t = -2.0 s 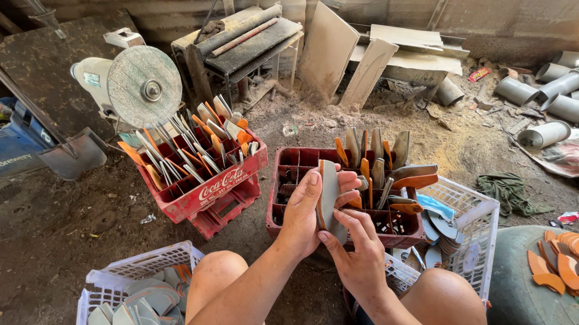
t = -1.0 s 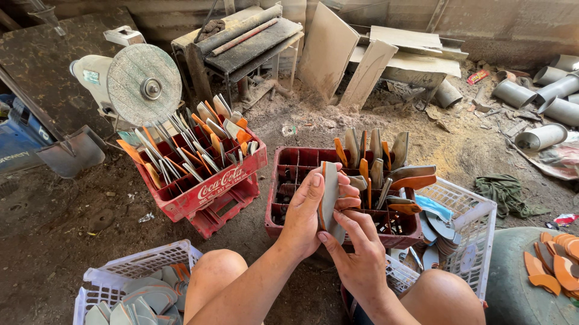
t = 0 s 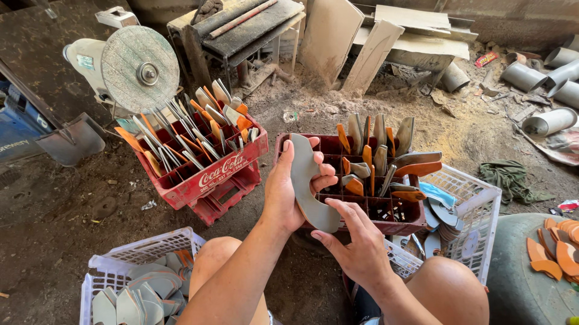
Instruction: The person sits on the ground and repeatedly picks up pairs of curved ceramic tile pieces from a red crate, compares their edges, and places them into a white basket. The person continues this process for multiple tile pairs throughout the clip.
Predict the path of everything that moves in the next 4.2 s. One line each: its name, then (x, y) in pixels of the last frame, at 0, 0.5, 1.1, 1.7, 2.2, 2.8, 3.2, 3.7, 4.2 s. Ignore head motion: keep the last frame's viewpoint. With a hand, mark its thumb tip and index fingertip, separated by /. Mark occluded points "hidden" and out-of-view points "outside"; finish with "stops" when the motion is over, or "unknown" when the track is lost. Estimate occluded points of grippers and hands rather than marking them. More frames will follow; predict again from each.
gray curved tile pair: (305, 188) (298, 188) (299, 187) (297, 193) (321, 207) (316, 211) (320, 214) (324, 208) (319, 225)
left hand: (284, 143)/(314, 141) (275, 141)/(305, 140) (273, 142)/(305, 141) (284, 151)/(310, 153) (330, 168)/(330, 188) (304, 152)/(308, 187) (312, 157)/(325, 194) (294, 160)/(329, 184) (332, 150)/(350, 166)
right hand: (314, 234)/(329, 198) (313, 239)/(328, 196) (312, 240)/(322, 200) (327, 221)/(318, 220) (326, 216)/(328, 230) (324, 229)/(324, 242) (338, 216)/(324, 247) (345, 206)/(331, 240) (346, 202)/(333, 227)

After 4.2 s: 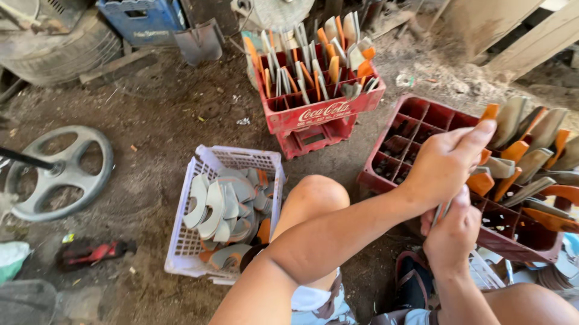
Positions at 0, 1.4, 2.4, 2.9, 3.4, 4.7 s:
gray curved tile pair: (445, 200) (199, 203) (242, 197) hidden hidden hidden
left hand: (486, 125)/(494, 151) (208, 213)/(193, 205) (393, 129)/(381, 102) (487, 185)/(459, 164) (485, 171)/(466, 164) (483, 176)/(465, 161)
right hand: (465, 189)/(434, 209) (411, 200)/(417, 197) (494, 190)/(509, 179) (486, 183)/(480, 180) (501, 182)/(500, 179) outside

